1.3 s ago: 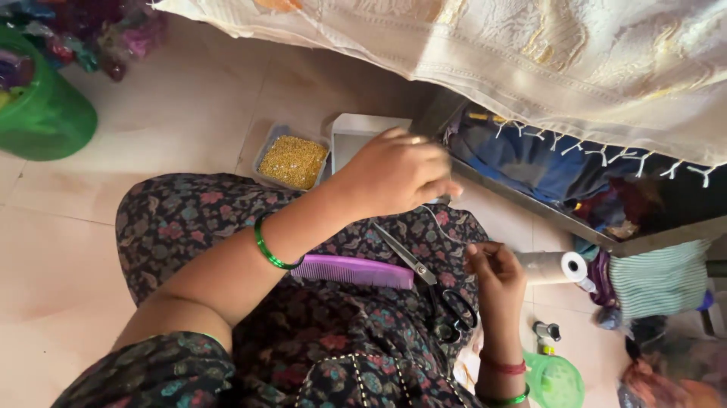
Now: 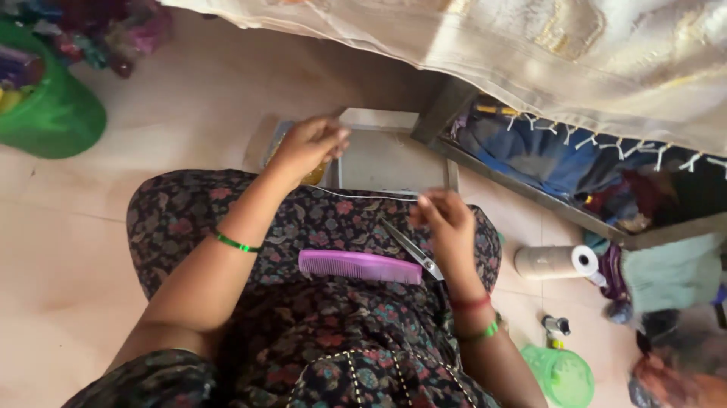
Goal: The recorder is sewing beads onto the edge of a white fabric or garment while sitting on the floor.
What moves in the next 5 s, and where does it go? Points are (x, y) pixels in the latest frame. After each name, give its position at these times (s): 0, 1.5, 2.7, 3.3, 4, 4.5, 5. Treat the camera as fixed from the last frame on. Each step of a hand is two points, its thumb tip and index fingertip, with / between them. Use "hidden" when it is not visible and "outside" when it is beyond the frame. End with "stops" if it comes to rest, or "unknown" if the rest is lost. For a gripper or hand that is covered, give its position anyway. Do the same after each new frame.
white thread with needle: (361, 196) (370, 190) (374, 195) (394, 194) (509, 174) (461, 170) (462, 170)
left hand: (341, 134)/(342, 135) (362, 184)/(368, 181) (367, 189)/(373, 187) (382, 196)/(382, 196) (512, 116)/(503, 126) (499, 117)/(494, 116) (497, 111)/(494, 113)
right hand: (423, 202)/(423, 200) (374, 194)/(374, 190) (378, 198)/(378, 196) (412, 191)/(413, 192) (575, 156)/(585, 145) (502, 132)/(508, 123) (504, 126)/(511, 116)

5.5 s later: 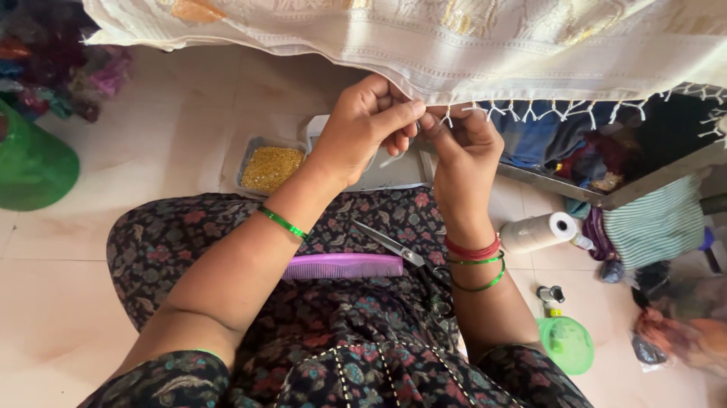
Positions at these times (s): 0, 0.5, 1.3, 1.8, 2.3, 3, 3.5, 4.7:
white thread with needle: (393, 159) (396, 158) (454, 172) (460, 180) (457, 183) (409, 131) (401, 150) (433, 157)
white fabric with tassels: (420, 45) (418, 41) (423, 49) (412, 55) (410, 59) (441, 49) (436, 47) (440, 57)
left hand: (415, 104)/(414, 107) (421, 111)/(417, 104) (424, 101)/(425, 106) (424, 112)/(429, 114) (423, 113)/(424, 117) (405, 119)/(406, 124) (399, 117)/(401, 111) (399, 115)/(402, 109)
right hand: (428, 119)/(440, 116) (427, 108)/(433, 94) (478, 249)/(478, 251) (493, 276)/(497, 277) (494, 302)/(499, 301) (456, 155)/(458, 144) (418, 110)/(413, 93) (485, 122)/(484, 118)

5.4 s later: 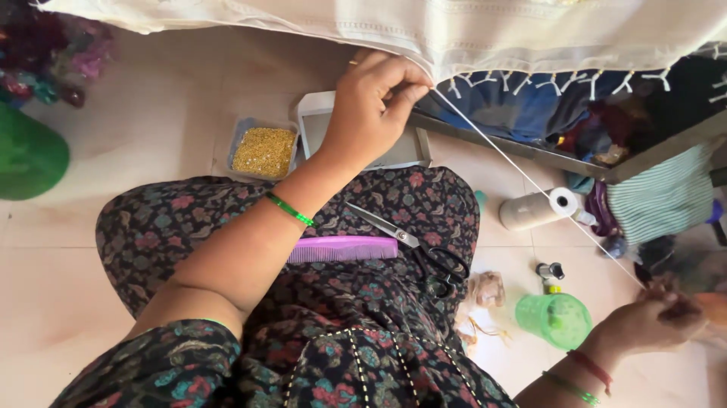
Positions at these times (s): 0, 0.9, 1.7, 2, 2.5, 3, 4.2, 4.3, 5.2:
white thread with needle: (534, 185) (414, 172) (484, 157) (515, 186) (432, 165) (428, 121) (425, 131) (434, 148) (427, 140)
white fabric with tassels: (432, 32) (460, 29) (460, 29) (460, 29) (460, 29) (460, 29) (460, 29) (460, 29) (432, 36)
left hand: (422, 88)/(422, 84) (405, 102)/(410, 106) (405, 89)/(400, 93) (394, 85)/(389, 89) (401, 98)/(400, 82) (411, 113)/(412, 105) (405, 111)/(414, 108) (405, 109)/(413, 109) (404, 98)/(399, 97)
right hand: (666, 300)/(675, 297) (450, 152)/(448, 145) (553, 259)/(549, 254) (623, 305)/(619, 307) (558, 201)/(562, 200) (450, 107)/(439, 104) (450, 185)/(454, 187) (475, 228)/(478, 232) (437, 175)/(430, 169)

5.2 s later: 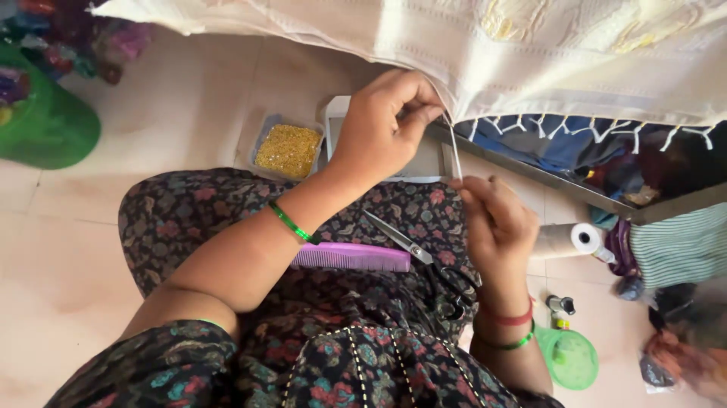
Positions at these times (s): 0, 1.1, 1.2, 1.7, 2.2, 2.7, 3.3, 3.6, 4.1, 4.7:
white thread with needle: (456, 153) (470, 223) (469, 215) (468, 208) (481, 205) (470, 198) (472, 205) (481, 216) (465, 197) (473, 219)
white fabric with tassels: (477, 51) (492, 80) stops
left hand: (437, 108)/(432, 106) (471, 165)/(477, 148) (467, 165)/(469, 151) (466, 148)/(462, 144) (482, 175)/(483, 172) (473, 162)/(462, 162) (483, 180)/(488, 173) (478, 181)/(489, 165) (469, 160)/(467, 150) (482, 172)/(477, 168)
right hand: (462, 189)/(455, 183) (500, 158)/(500, 152) (502, 152)/(497, 145) (491, 153)/(479, 136) (493, 174)/(500, 169) (516, 179)/(511, 175) (483, 193)/(491, 194) (499, 184)/(503, 190) (489, 155)/(487, 148) (491, 170)/(499, 167)

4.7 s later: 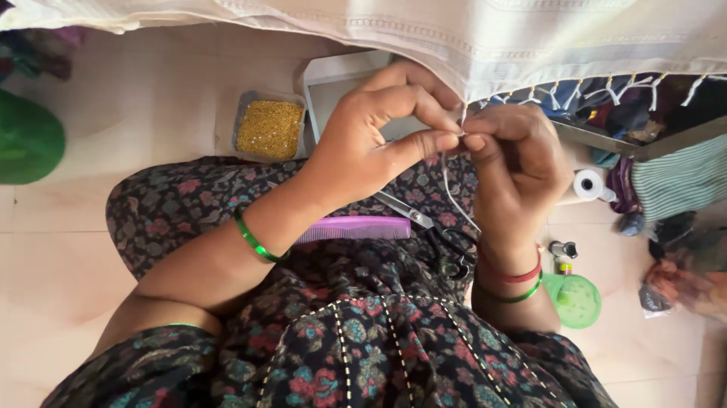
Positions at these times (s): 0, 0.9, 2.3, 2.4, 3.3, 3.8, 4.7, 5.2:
white thread with needle: (449, 190) (410, 158) (399, 161) (407, 156) (328, 156) (275, 192) (277, 180) (255, 194)
black-handled scissors: (421, 219) (421, 219) (445, 158) (448, 152) (405, 230) stops
white fabric with tassels: (443, 34) (474, 19) (483, 17) stops
left hand: (452, 138)/(447, 133) (443, 79)/(436, 51) (395, 78)/(387, 81) (393, 77)/(383, 80) (245, 88)/(242, 88) (114, 186)/(92, 172) (269, 118)/(261, 124) (299, 139)/(300, 141)
right hand: (465, 134)/(472, 130) (433, 209)/(432, 206) (430, 215)/(463, 210) (432, 214)/(463, 207) (410, 220)/(414, 191) (425, 194)/(424, 192) (387, 158)/(387, 155) (365, 165)/(361, 159)

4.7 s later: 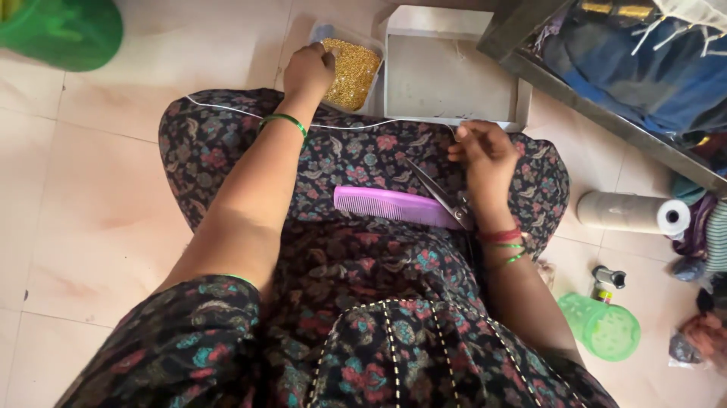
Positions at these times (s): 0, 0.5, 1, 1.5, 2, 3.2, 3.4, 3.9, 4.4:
white thread with needle: (335, 127) (308, 137) (305, 136) (302, 134) (304, 133) (317, 136) (455, 141) (588, 116) (608, 63)
white fabric with tassels: (687, 14) (687, 14) (687, 14) (687, 14) (687, 14) (687, 14) (687, 14) outside outside
left hand: (334, 52)/(323, 58) (362, 85)/(362, 87) (408, 128)/(415, 126) (408, 129)/(415, 128) (407, 128)/(413, 126) (411, 140)/(411, 142) (417, 143)/(414, 143) (629, 3)/(616, 10) (658, 28)/(642, 37)
right hand: (461, 131)/(462, 127) (433, 132)/(431, 125) (424, 139)/(426, 137) (423, 141)/(426, 140) (423, 141)/(426, 140) (479, 123)/(478, 120) (671, 132)/(664, 132) (712, 105)/outside (643, 52)/(664, 32)

